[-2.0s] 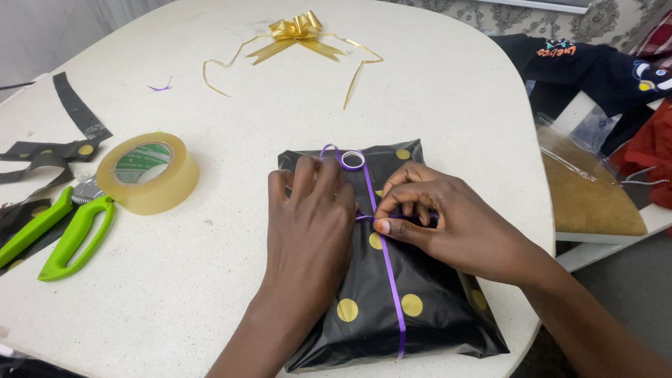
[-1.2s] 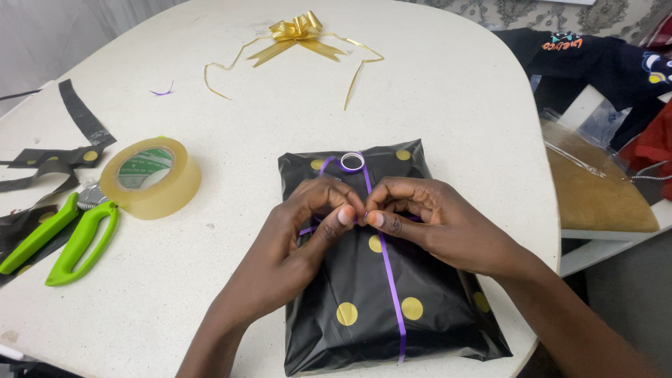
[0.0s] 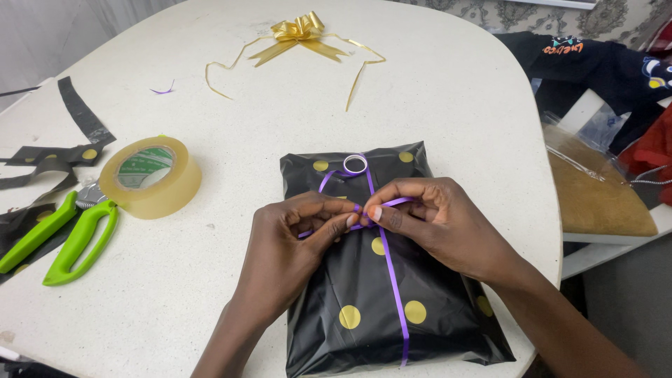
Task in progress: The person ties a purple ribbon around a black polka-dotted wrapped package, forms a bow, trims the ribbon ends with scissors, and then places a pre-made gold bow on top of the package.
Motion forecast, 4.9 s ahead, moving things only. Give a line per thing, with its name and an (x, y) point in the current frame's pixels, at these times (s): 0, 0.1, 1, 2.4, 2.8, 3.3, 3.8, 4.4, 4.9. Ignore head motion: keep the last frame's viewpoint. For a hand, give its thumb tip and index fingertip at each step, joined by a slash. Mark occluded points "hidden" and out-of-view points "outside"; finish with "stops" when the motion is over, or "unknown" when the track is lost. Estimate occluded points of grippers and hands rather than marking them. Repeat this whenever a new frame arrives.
left hand: (349, 221)/(354, 210) (350, 221)/(354, 210) (353, 225)/(354, 216) (371, 225)/(361, 200) (370, 227)/(362, 201) (371, 225)/(362, 216) (368, 231)/(360, 211) (371, 228)/(363, 212) (374, 226)/(366, 205)
right hand: (372, 215)/(362, 216) (370, 221)/(364, 216) (364, 216)/(365, 212) (375, 204)/(361, 208) (374, 214)/(362, 205) (369, 219)/(368, 209) (370, 221)/(360, 215) (366, 230)/(364, 211) (370, 223)/(363, 213)

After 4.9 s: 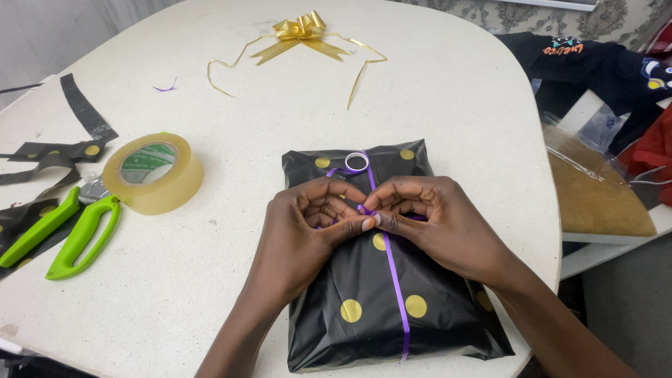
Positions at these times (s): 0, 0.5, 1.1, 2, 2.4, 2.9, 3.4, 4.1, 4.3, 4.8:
left hand: (374, 222)/(367, 201) (374, 227)/(364, 205) (367, 214)/(363, 211) (358, 221)/(363, 212) (369, 221)/(375, 174) (372, 231)/(366, 176) (390, 239)/(367, 192) (362, 227)/(363, 196) (362, 228)/(367, 210) (366, 226)/(367, 210)
right hand: (370, 219)/(363, 210) (368, 224)/(371, 210) (372, 215)/(364, 213) (367, 214)/(363, 209) (368, 214)/(358, 208) (370, 215)/(363, 209) (367, 217)/(361, 211) (378, 211)/(368, 207) (400, 217)/(390, 216) (443, 205)/(422, 212)

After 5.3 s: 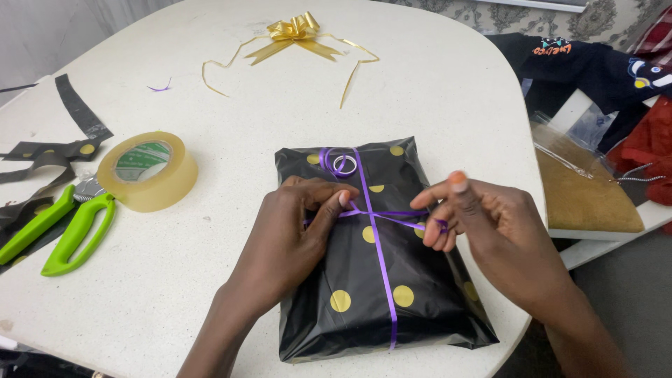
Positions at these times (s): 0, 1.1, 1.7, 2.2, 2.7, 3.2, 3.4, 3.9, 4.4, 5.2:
black polka-dotted wrapped package: (372, 249) (373, 247) (368, 242) (346, 229) (339, 233) stops
purple ribbon: (371, 213) (370, 201) (362, 192) (352, 191) (336, 187) (332, 186) (330, 186) (344, 193) (340, 190) (334, 203)
left hand: (347, 200)/(353, 195) (336, 187)/(341, 182) (318, 178)/(324, 172) (306, 179)/(308, 176) (295, 190)/(300, 189) (292, 203)/(301, 190) (294, 202)/(303, 189) (304, 189)/(310, 186) (292, 194)/(307, 184) (303, 198)/(306, 200)
right hand: (447, 180)/(415, 206) (391, 215)/(398, 215) (390, 204)/(399, 201) (397, 213)/(395, 199) (383, 215)/(396, 203) (343, 176)/(383, 206) (338, 195)/(352, 187) (369, 191)/(371, 196) (348, 197)/(352, 199) (338, 184)/(337, 192)

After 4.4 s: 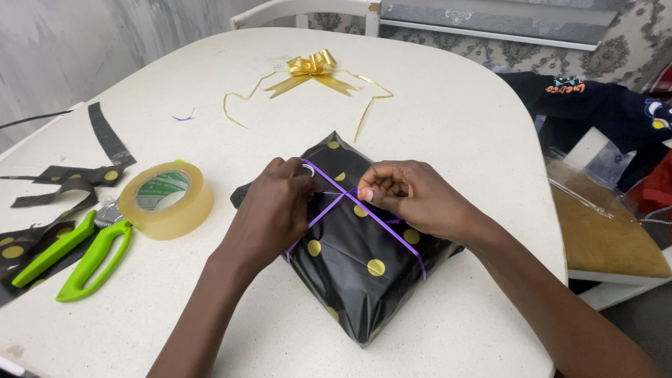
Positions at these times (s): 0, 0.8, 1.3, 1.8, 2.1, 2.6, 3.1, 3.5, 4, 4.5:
left hand: (303, 197)/(317, 188) (313, 198)/(316, 202) (329, 188)/(337, 203) (336, 189)/(341, 202) (332, 189)/(335, 199) (327, 191)/(331, 202) (334, 190)/(334, 196) (333, 190)/(335, 196) (331, 188)/(334, 195) (321, 174)/(333, 185)
right hand: (354, 199)/(358, 203) (345, 187)/(344, 195) (346, 185)/(344, 196) (343, 186)/(338, 197) (341, 195)/(339, 205) (349, 189)/(347, 196) (364, 174)/(358, 185) (352, 210)/(366, 212) (359, 213)/(359, 215) (360, 201)/(361, 202)

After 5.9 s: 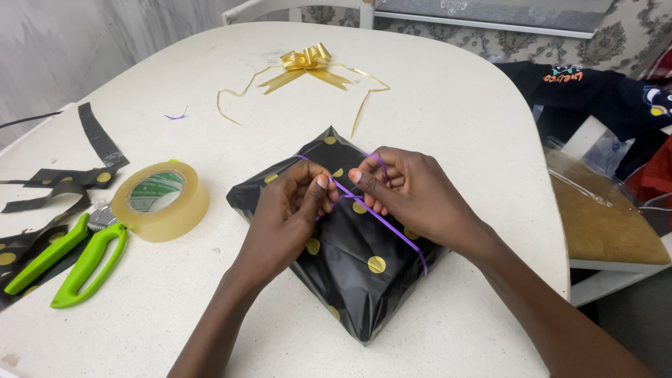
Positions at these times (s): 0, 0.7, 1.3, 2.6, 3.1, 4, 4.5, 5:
left hand: (327, 176)/(335, 190) (333, 189)/(333, 192) (334, 194)/(335, 195) (325, 196)/(333, 195) (328, 204)/(337, 197) (336, 201)/(332, 200) (333, 195)/(343, 201) (340, 199)/(342, 191)
right hand: (352, 177)/(355, 188) (357, 205)/(363, 209) (343, 199)/(345, 204) (342, 192)/(334, 193) (345, 200)/(334, 195) stops

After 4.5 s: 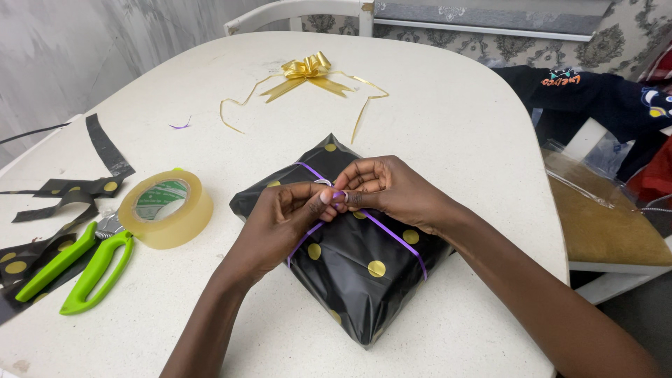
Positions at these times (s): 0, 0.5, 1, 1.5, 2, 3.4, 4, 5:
left hand: (331, 197)/(341, 202) (338, 201)/(340, 193) (329, 196)/(329, 188) (333, 199)/(333, 197) (334, 199)/(329, 187) (341, 207)/(334, 200) (346, 202)/(333, 207) (326, 211)/(322, 212)
right hand: (340, 200)/(337, 193) (342, 201)/(335, 193) (340, 199)/(333, 190) (342, 197)/(339, 194) (342, 199)/(338, 195) (340, 206)/(341, 206) (340, 204)/(335, 204) (345, 209)/(346, 207)

